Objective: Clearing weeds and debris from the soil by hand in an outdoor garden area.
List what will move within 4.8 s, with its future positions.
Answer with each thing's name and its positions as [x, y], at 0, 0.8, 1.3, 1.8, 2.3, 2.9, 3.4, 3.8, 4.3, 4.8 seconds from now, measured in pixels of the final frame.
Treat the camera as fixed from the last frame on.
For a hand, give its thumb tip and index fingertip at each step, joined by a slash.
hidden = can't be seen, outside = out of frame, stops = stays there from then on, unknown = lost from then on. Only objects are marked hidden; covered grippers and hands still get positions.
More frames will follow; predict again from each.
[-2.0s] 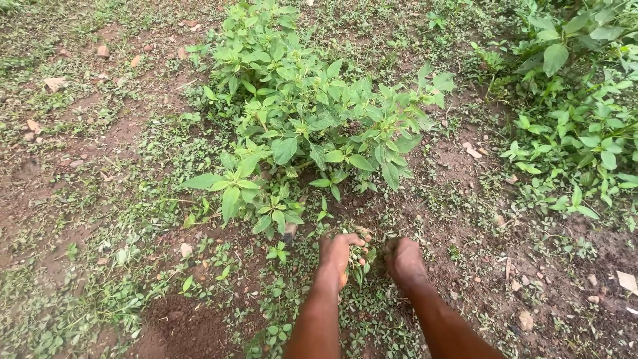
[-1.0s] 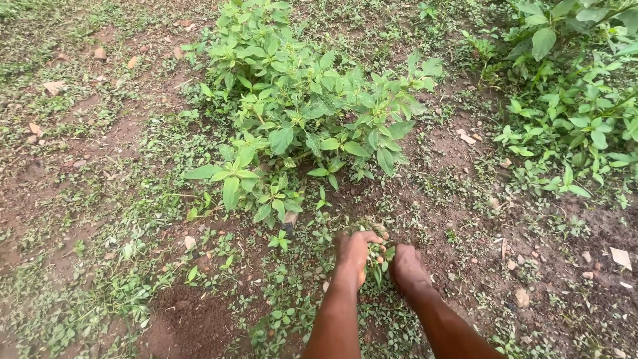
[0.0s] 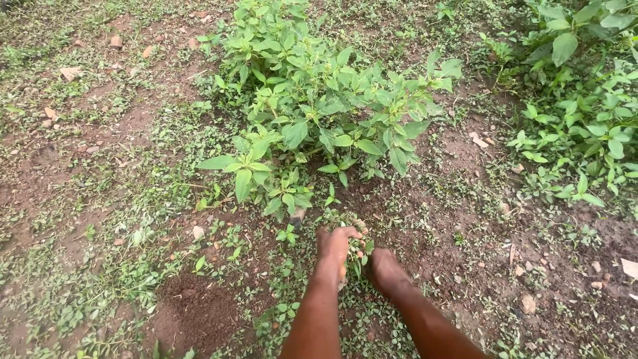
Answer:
bunch of green weeds: [357, 246] [365, 237] [363, 233] [356, 239] [359, 233] [361, 207] [361, 216] [352, 239] [344, 239] [331, 241]
left hand: [356, 238]/[328, 230] [365, 229]/[356, 223] [362, 228]/[335, 218] [357, 230]/[348, 222] [357, 225]/[349, 217] [359, 200]/[350, 196] [364, 206]/[366, 207] [344, 228]/[319, 224] [335, 228]/[333, 225] [323, 231]/[302, 227]
right hand: [367, 268]/[370, 273] [384, 227]/[391, 214] [386, 234]/[387, 220] [387, 240]/[393, 233] [388, 248]/[394, 238] [376, 196]/[372, 191] [376, 207]/[366, 174] [384, 227]/[382, 214] [353, 262]/[355, 263] [344, 271]/[344, 261]

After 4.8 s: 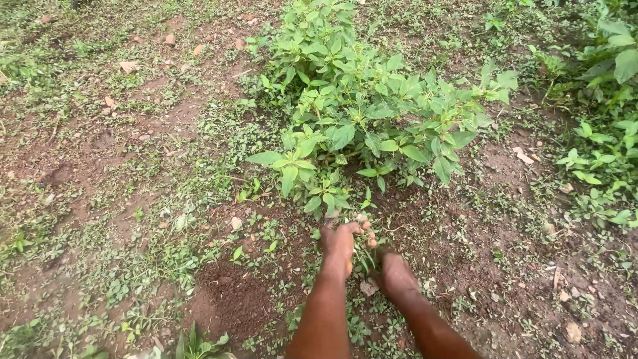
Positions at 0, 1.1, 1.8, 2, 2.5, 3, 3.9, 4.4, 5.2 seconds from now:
bunch of green weeds: [363, 242] [372, 242] [363, 235] [360, 235] [348, 228] [344, 228] [341, 228] [343, 230] [353, 232]
left hand: [356, 231]/[334, 226] [369, 232]/[339, 227] [357, 223]/[336, 224] [356, 221]/[334, 222] [343, 219]/[321, 215] [338, 219]/[336, 217] [337, 219]/[338, 213] [338, 218]/[331, 214] [348, 222]/[322, 218]
right hand: [372, 273]/[373, 264] [395, 275]/[390, 279] [388, 253]/[384, 255] [360, 265]/[372, 264] [366, 248]/[367, 244] [361, 242]/[365, 222] [373, 227]/[366, 222] [395, 222]/[398, 209] [410, 226]/[411, 218]

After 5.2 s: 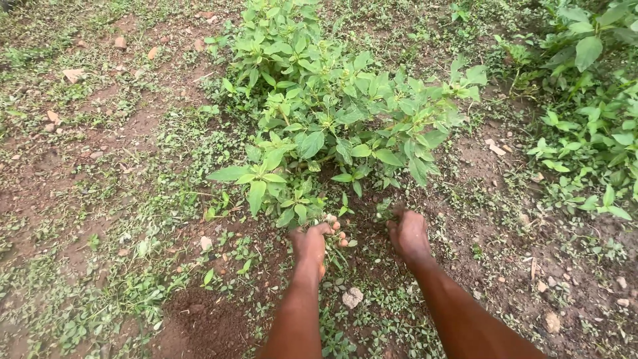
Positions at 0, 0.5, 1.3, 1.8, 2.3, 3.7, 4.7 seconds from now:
bunch of green weeds: [335, 239] [341, 249] [358, 184] [407, 205] [372, 227] [359, 218] [356, 208]
left hand: [328, 230]/[302, 227] [337, 239]/[309, 233] [351, 180]/[334, 180] [417, 193]/[413, 195] [370, 226]/[355, 214] [357, 215]/[334, 204] [355, 206]/[337, 198]
right hand: [392, 226]/[393, 217] [387, 242]/[380, 233] [382, 199]/[382, 202] [421, 198]/[425, 169] [425, 221]/[426, 214] [392, 203]/[400, 201] [404, 195]/[400, 186]

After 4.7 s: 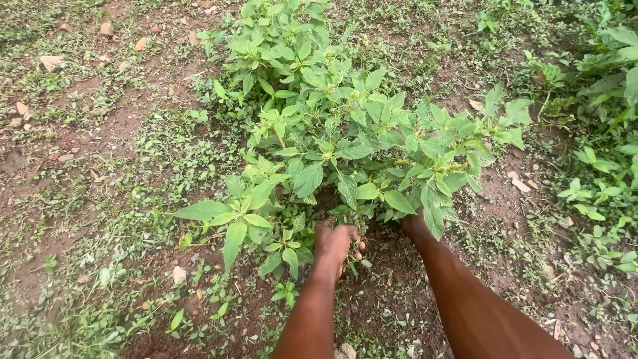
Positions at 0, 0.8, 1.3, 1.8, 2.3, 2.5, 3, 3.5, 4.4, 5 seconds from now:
bunch of green weeds: [354, 239] [352, 237] [347, 237] [349, 235] [348, 233] [349, 234] [372, 235] [377, 239] [460, 246] [417, 242]
left hand: [353, 239]/[333, 225] [352, 239]/[331, 223] [346, 237]/[329, 219] [348, 234]/[342, 222] [345, 233]/[326, 215] [349, 232]/[324, 215] [366, 210]/[354, 212] [378, 231]/[376, 230] [388, 228]/[411, 215] [419, 245]/[384, 229]
right hand: [406, 217]/[402, 207] [390, 204]/[393, 196] [393, 213]/[398, 200] [401, 204]/[404, 192] [385, 203]/[394, 190] [401, 192]/[400, 191] [400, 186]/[394, 193] [397, 232]/[395, 189] [483, 231]/[473, 225] [405, 261]/[441, 204]

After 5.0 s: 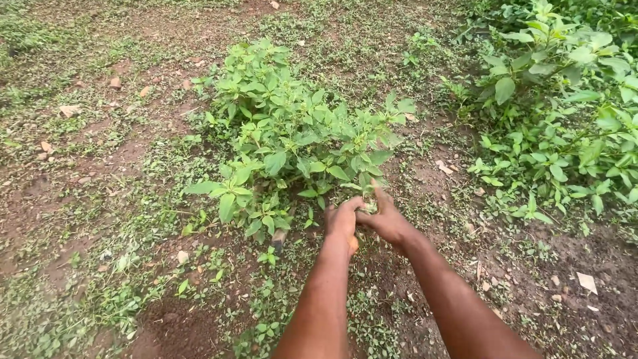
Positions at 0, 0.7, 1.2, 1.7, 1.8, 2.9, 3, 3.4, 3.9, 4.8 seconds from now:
bunch of green weeds: [365, 206] [365, 270] [370, 277] [377, 285] [375, 285] [343, 271] [343, 270] [338, 266] [336, 267] [333, 264]
left hand: [364, 206]/[344, 204] [359, 278]/[341, 258] [364, 288]/[349, 265] [373, 290]/[354, 267] [371, 289]/[355, 269] [339, 269]/[319, 255] [339, 269]/[319, 257] [332, 267]/[312, 254] [330, 268]/[310, 253] [330, 262]/[308, 251]
right hand: [355, 217]/[378, 178] [403, 302]/[404, 299] [414, 295]/[417, 294] [412, 304]/[412, 313] [410, 306]/[410, 313] [368, 289]/[366, 291] [357, 310]/[354, 298] [360, 289]/[363, 289] [349, 297]/[353, 292] [374, 277]/[366, 284]

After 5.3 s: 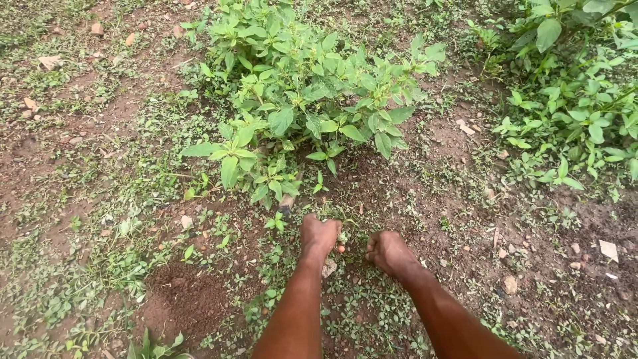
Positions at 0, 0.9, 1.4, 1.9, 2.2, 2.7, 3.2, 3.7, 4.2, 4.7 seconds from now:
right hand: [374, 250]/[371, 253] [384, 238]/[378, 240] [383, 252]/[377, 250] [385, 257]/[379, 261] [388, 244]/[383, 243] [391, 243]/[383, 248] [369, 253]/[369, 254] [373, 239]/[373, 232] [381, 253]/[373, 241] [378, 247]/[372, 246]

